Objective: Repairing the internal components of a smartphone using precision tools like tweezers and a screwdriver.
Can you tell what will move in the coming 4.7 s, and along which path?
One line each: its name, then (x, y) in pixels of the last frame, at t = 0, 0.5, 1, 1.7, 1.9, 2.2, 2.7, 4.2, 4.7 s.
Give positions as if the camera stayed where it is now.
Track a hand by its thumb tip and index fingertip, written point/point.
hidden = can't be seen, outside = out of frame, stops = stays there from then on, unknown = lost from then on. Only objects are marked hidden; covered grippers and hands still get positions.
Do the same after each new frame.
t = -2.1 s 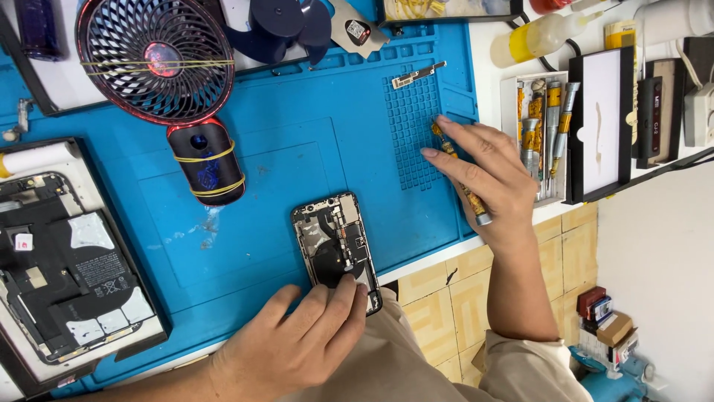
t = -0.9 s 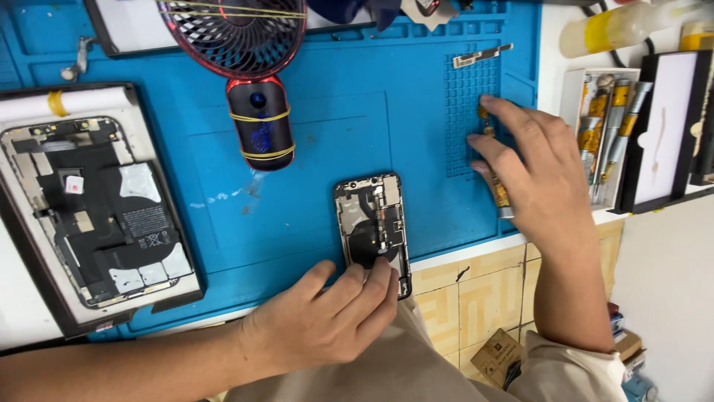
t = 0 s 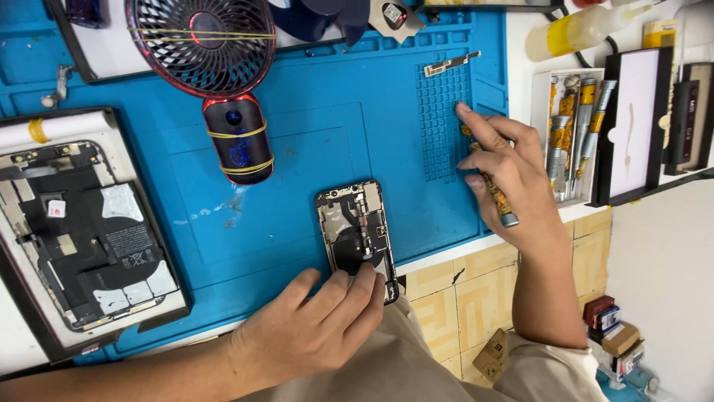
opened smartphone housing: (357, 246) (357, 246) (357, 246) (357, 246) (357, 246) (357, 246) (357, 246) (302, 235) (316, 238)
yellow and silver screwdriver: (489, 176) (581, 234) (418, 192) (400, 187) (400, 181) (406, 188) (403, 189) (435, 219) (412, 245)
small metal cover plate: (371, 197) (371, 197) (371, 197) (371, 197) (371, 197) (371, 197) (371, 197) (371, 197) (376, 211)
left hand: (373, 311)/(380, 288) (372, 308)/(373, 290) (378, 305)/(369, 289) (380, 304)/(369, 289) (383, 304)/(369, 289) (381, 305)/(368, 291) (380, 305)/(368, 295) (310, 286)/(271, 251) (307, 289)/(304, 274)
right hand: (468, 163)/(468, 169) (557, 218)/(532, 222) (387, 196)/(400, 191) (377, 188)/(388, 182) (377, 187)/(389, 178) (370, 209)/(393, 182) (373, 202)/(392, 186) (405, 207)/(384, 204) (380, 221)/(384, 212)

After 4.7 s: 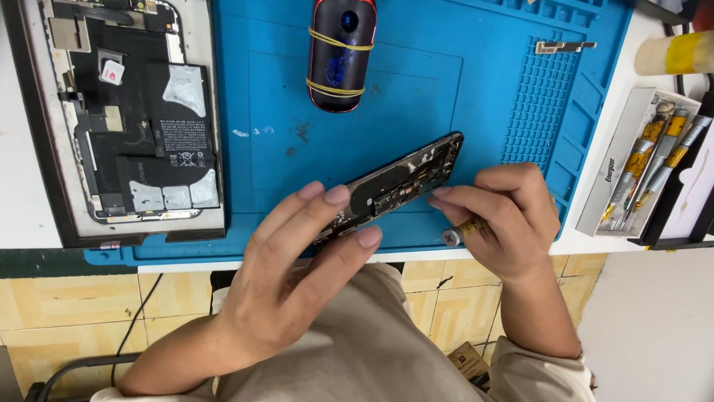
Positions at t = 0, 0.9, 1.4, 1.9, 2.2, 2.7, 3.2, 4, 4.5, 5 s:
opened smartphone housing: (379, 192) (382, 190) (384, 188) (387, 192) (387, 192) (385, 211) (384, 212) (423, 242) (451, 211) (441, 210)
yellow and silver screwdriver: (466, 229) (458, 224) (682, 150) (582, 112) (597, 90) (623, 187) (465, 250) (624, 190) stops
small metal cover plate: (436, 184) (436, 193) (483, 159) (531, 124) (562, 102) (558, 89) stops
left hand: (356, 243)/(365, 224) (360, 241)/(367, 233) (353, 235)/(356, 225) (360, 243)/(362, 231) (360, 242)/(364, 232) (388, 258)/(359, 253) (389, 282)/(374, 251) (414, 313)/(421, 298) (395, 282)/(393, 235) (398, 245)/(396, 173)
right hand: (435, 197)/(446, 188) (452, 183)/(439, 198) (633, 139)/(635, 132) (559, 124)/(584, 101) (571, 97)/(597, 83) (595, 180)/(604, 172) (461, 260)/(462, 235) (480, 270)/(485, 217) (500, 198)/(475, 178) (443, 195)/(448, 177)

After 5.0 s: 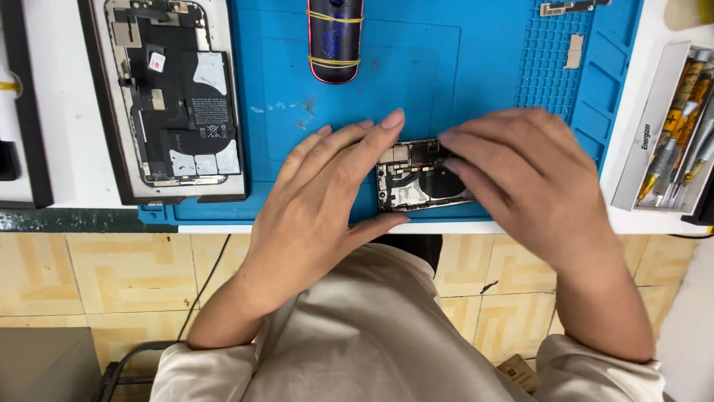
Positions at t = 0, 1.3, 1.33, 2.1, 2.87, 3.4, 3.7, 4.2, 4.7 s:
opened smartphone housing: (444, 173) (419, 170) (419, 170) (407, 180) (411, 172) (401, 186) (402, 187) (414, 172) (418, 172)
left hand: (408, 212)/(390, 130) (410, 195)/(388, 131) (409, 194)/(387, 131) (404, 205)/(383, 125) (403, 190)/(377, 130) (396, 176)/(379, 128) (399, 175)/(377, 127) (405, 182)/(386, 132) (399, 168)/(385, 128)
right hand: (445, 158)/(447, 139) (404, 163)/(410, 162) (404, 162)/(410, 162) (426, 146)/(417, 151) (436, 150)/(417, 154) (424, 154)/(442, 174) (461, 149)/(423, 140) (441, 150)/(424, 153) (453, 154)/(436, 168)

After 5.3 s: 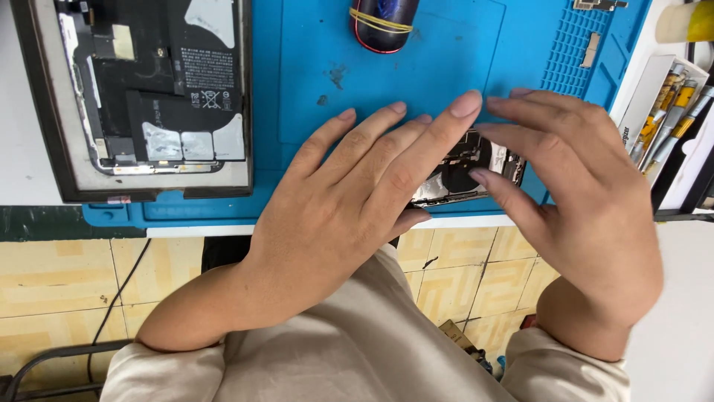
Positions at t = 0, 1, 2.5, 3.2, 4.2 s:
opened smartphone housing: (460, 164) (507, 189) (433, 169) (419, 158) (422, 157)
left hand: (420, 195)/(455, 118) (454, 223)/(449, 129) (435, 205)/(449, 129) (435, 193)/(432, 140) (440, 192)/(439, 143)
right hand: (475, 166)/(486, 129) (535, 241)/(557, 191) (596, 293)/(595, 274) (490, 245)/(498, 222) (498, 257)/(499, 222)

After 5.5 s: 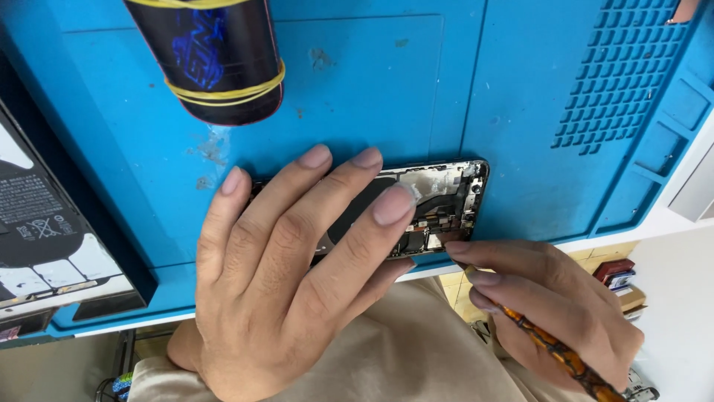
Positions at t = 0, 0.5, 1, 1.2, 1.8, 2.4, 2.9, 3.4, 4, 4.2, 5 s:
opened smartphone housing: (374, 214) (377, 213) (370, 218) (365, 211) (368, 218) (367, 217) (368, 224) (372, 235) stops
orange-handled pry tool: (547, 341) (516, 379) outside (510, 391) (503, 379) (541, 374) (578, 360) (594, 324) (595, 314) (595, 312) (624, 361)
dual camera module: (444, 239) (444, 239) (444, 239) (444, 239) (457, 242) (460, 246) (462, 258) outside outside outside outside
left hand: (407, 252)/(399, 196) (414, 253)/(392, 186) (445, 264)/(466, 245) (441, 259)/(472, 259) (464, 266)/(481, 262) (469, 273)/(477, 260) (473, 285)/(471, 274) unknown
right hand: (479, 306)/(478, 282) (459, 311)/(479, 305) (455, 297)/(466, 294) (458, 296)/(465, 294) (456, 292)/(463, 298) (466, 294)/(487, 301) (510, 300)/(519, 283) (534, 277)/(551, 256) (536, 272)/(544, 255) (531, 270)/(542, 255) (556, 324)/(550, 291)

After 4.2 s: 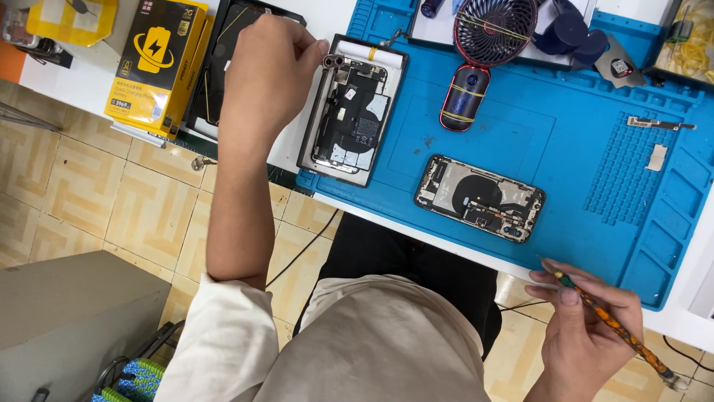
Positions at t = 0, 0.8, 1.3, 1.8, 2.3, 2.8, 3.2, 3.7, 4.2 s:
opened smartphone housing: (480, 198) (480, 198) (480, 198) (469, 206) (479, 221) (510, 214) (480, 200) (490, 206) (492, 206)
orange-handled pry tool: (614, 324) (625, 334) outside outside outside outside outside hidden hidden
dual camera module: (334, 61) (347, 77) (347, 77) (347, 77) (347, 77) (347, 77) (347, 77) hidden hidden
left hand: (321, 44)/(318, 64) (322, 40)/(321, 50) (467, 228)/(494, 165) (457, 229)/(481, 178) (483, 255)/(454, 212) (483, 252)/(457, 165) (462, 181)/(500, 165) (451, 179)/(496, 166) (451, 184)/(495, 166)
right hand: (569, 283)/(579, 282) (579, 307)/(580, 296) outside unknown

